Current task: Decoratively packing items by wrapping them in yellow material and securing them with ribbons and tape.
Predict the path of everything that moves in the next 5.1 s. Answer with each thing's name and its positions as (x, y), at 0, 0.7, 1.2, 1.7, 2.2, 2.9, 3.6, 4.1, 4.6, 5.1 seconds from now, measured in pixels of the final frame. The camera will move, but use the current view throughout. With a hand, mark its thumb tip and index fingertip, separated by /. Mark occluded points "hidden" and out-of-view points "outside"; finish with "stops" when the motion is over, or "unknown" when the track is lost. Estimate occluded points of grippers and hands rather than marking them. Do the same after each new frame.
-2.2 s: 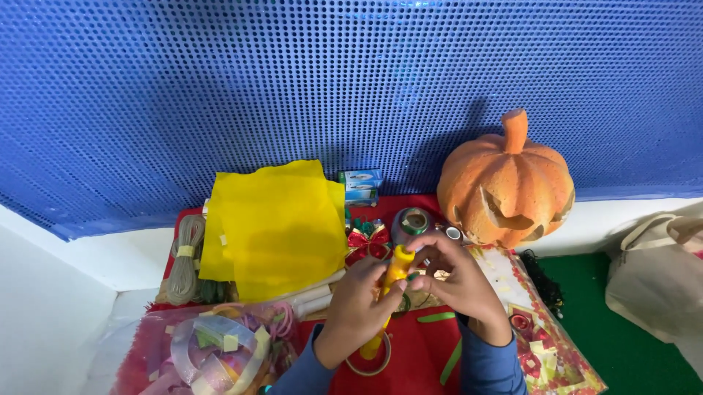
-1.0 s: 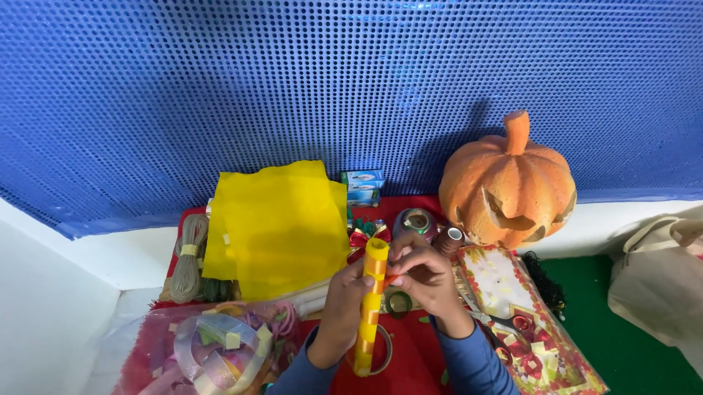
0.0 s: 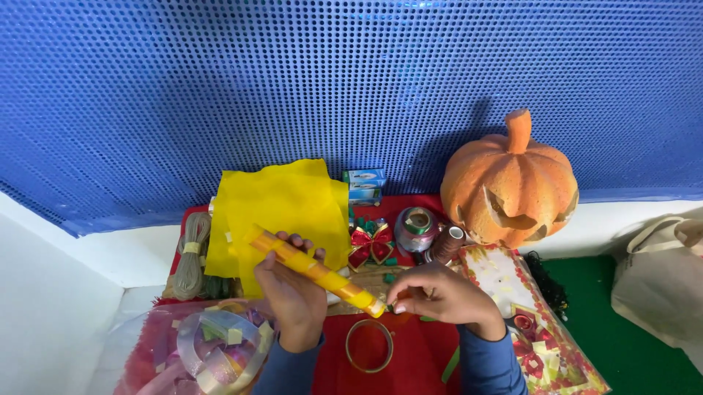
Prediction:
yellow wrapped tube: (316, 271) (305, 270) (299, 269) (290, 278) (288, 277) (315, 249) (334, 240) (373, 281) (427, 319) (429, 324)
sheer orange ribbon: (402, 316) (398, 296) (392, 294) (409, 316) (398, 313) (404, 310) (425, 307) (430, 300) (451, 295) (452, 293)
left hand: (272, 253)/(281, 238) (264, 263)/(272, 244) (255, 263)/(261, 245) (237, 274)/(254, 252) (235, 273)/(250, 249) (288, 252)/(310, 222) (314, 247)/(320, 224) (382, 304)/(366, 273) (412, 295)/(422, 272) (434, 308)/(439, 290)
right hand: (396, 309)/(391, 303) (377, 305)/(377, 300) (372, 303)/(360, 284) (378, 300)/(371, 297) (369, 297)/(363, 299) (386, 286)/(375, 290) (431, 271)/(408, 258) (451, 236)/(431, 234) (448, 263)/(434, 261) (450, 262)/(430, 257)

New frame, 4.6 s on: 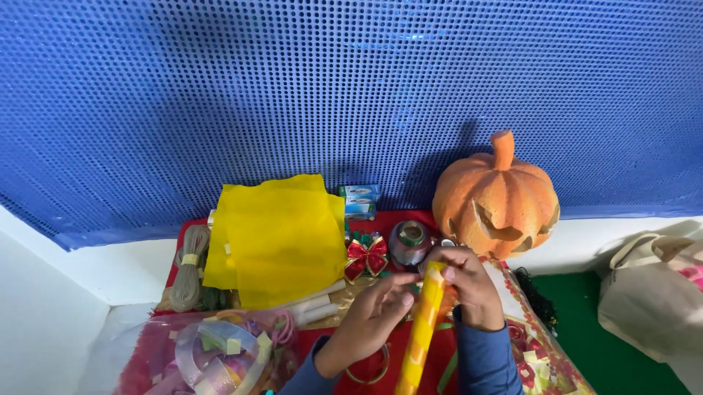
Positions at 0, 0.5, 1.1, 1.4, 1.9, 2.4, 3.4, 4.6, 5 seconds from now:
yellow wrapped tube: (423, 327) (426, 330) (388, 283) (382, 273) (390, 271) (397, 283) (393, 277) (376, 303) (377, 307)
sheer orange ribbon: (445, 304) (446, 301) (404, 295) (399, 289) (410, 290) (415, 300) (409, 301) (400, 291) (401, 295)
left hand: (409, 301)/(418, 281) (429, 314)/(434, 299) (402, 280)/(390, 265) (394, 277)/(382, 260) (400, 281)/(385, 257) (408, 290)/(403, 259) (386, 267)/(399, 276) (374, 254)/(391, 267) (373, 254)/(393, 267)
right hand: (442, 273)/(428, 273) (444, 272)/(425, 268) (449, 296)/(434, 260) (420, 276)/(418, 269) (412, 269)/(405, 259) (412, 274)/(415, 237) (402, 286)/(399, 242) (403, 281)/(398, 241) (402, 284)/(396, 236)

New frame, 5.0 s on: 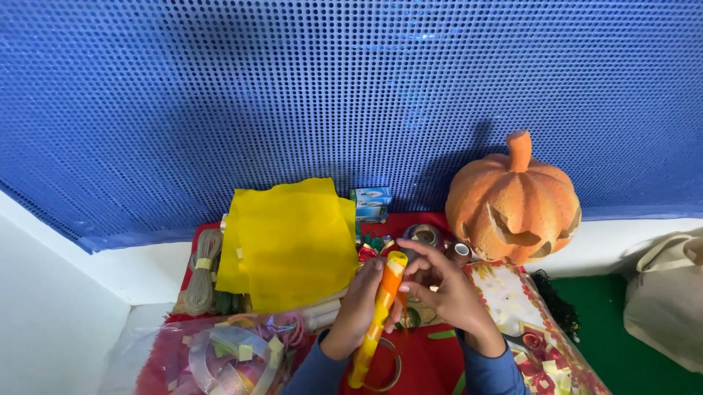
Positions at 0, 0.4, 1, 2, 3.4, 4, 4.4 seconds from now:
yellow wrapped tube: (378, 316) (375, 317) (373, 320) (391, 285) (379, 310) (374, 318) (375, 317)
sheer orange ribbon: (403, 303) (403, 306) (401, 311) (393, 281) (386, 292) (358, 325) (358, 327)
left hand: (374, 261)/(394, 274) (376, 261)/(398, 276) (376, 266)/(398, 273) (384, 273)/(382, 253) (382, 278)/(386, 248) (372, 288)/(377, 273) (374, 298)/(374, 278)
right hand: (404, 291)/(397, 242) (405, 291)/(397, 248) (400, 295)/(393, 249) (397, 277)/(388, 267) (393, 288)/(383, 281) (384, 299)/(387, 299) (378, 303)/(378, 300)

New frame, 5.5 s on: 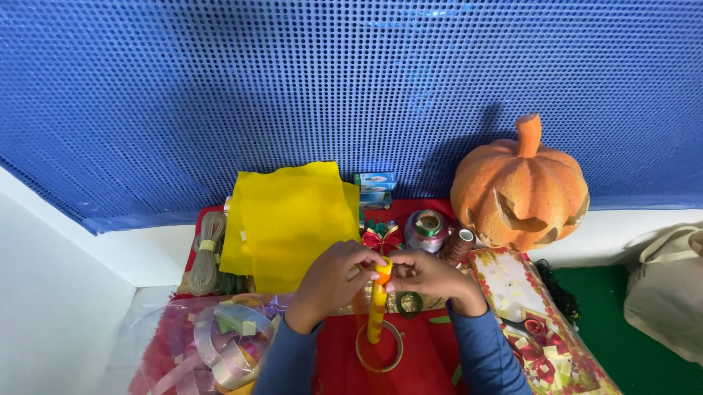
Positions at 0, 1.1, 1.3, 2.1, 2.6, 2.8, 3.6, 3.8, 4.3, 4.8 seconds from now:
yellow wrapped tube: (378, 301) (381, 302) (382, 302) (382, 304) (383, 305) (383, 303) (382, 303) (385, 305) (393, 306) (392, 302)
sheer orange ribbon: (360, 309) (362, 311) (361, 310) (364, 312) (362, 321) (359, 322) (355, 325) (361, 333) (369, 368) (367, 365)
left hand: (377, 273)/(379, 264) (383, 273)/(385, 269) (382, 270)/(387, 265) (383, 273)/(390, 264) (382, 274)/(392, 264) (383, 272)/(393, 262) (383, 278)/(393, 264) (389, 281)/(395, 265) (402, 288)/(406, 276) (403, 292)/(407, 277)
right hand: (386, 289)/(388, 282) (395, 291)/(380, 265) (393, 290)/(380, 265) (395, 292)/(373, 249) (417, 272)/(400, 233) (426, 266)/(416, 230) (448, 267)/(443, 243) (462, 301)/(454, 276) (421, 350)/(415, 327) (405, 347)/(403, 338)

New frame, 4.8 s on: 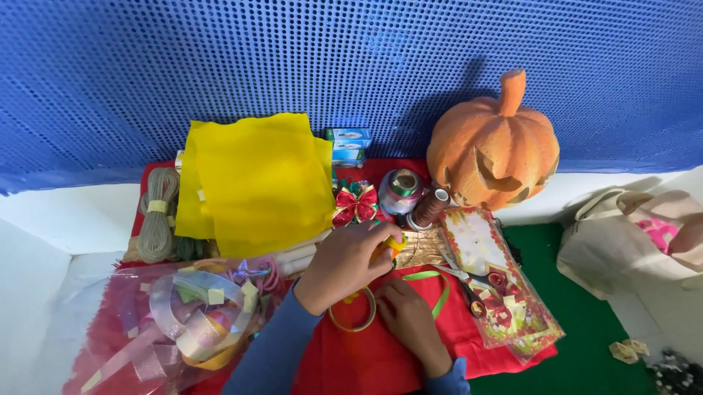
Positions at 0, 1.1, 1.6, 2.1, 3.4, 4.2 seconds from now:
yellow wrapped tube: (375, 264) (373, 264) (368, 265) (343, 225) (303, 250) (303, 250)
sheer orange ribbon: (351, 329) (354, 326) (344, 301) (323, 280) (293, 215) (293, 215)
thin masking tape roll: (353, 308) (353, 309) (360, 314) (364, 312) (402, 310) (407, 261)
left hand: (387, 254)/(392, 239) (385, 248)/(391, 232) (359, 240)/(360, 218) (325, 210)/(316, 195) (393, 305)/(377, 275) (408, 270)/(404, 245)
right hand: (380, 306)/(378, 298) (386, 317)/(377, 301) (391, 315)/(380, 297) (394, 314)/(386, 297) (407, 300)/(395, 277) (430, 258)/(404, 223)

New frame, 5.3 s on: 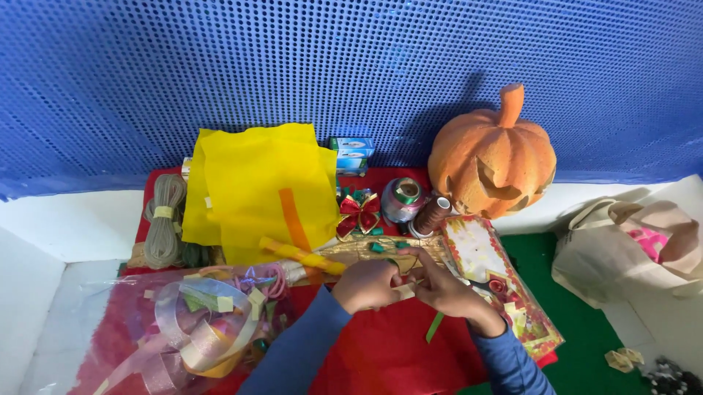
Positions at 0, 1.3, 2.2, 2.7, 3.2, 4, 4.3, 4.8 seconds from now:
thin masking tape roll: (400, 287) (392, 297) (391, 295) (390, 295) (387, 297) stops
black-handled scissors: (481, 289) (466, 293) (447, 347) (428, 339) (421, 332) stops
left hand: (396, 294)/(392, 286) (399, 292)/(379, 292) (393, 285)/(380, 287) stops
right hand: (418, 287)/(399, 250) (482, 318)/(482, 288) (447, 388)/(444, 360) (434, 380)/(423, 359) (430, 368)/(413, 349) (427, 357)/(412, 347) stops

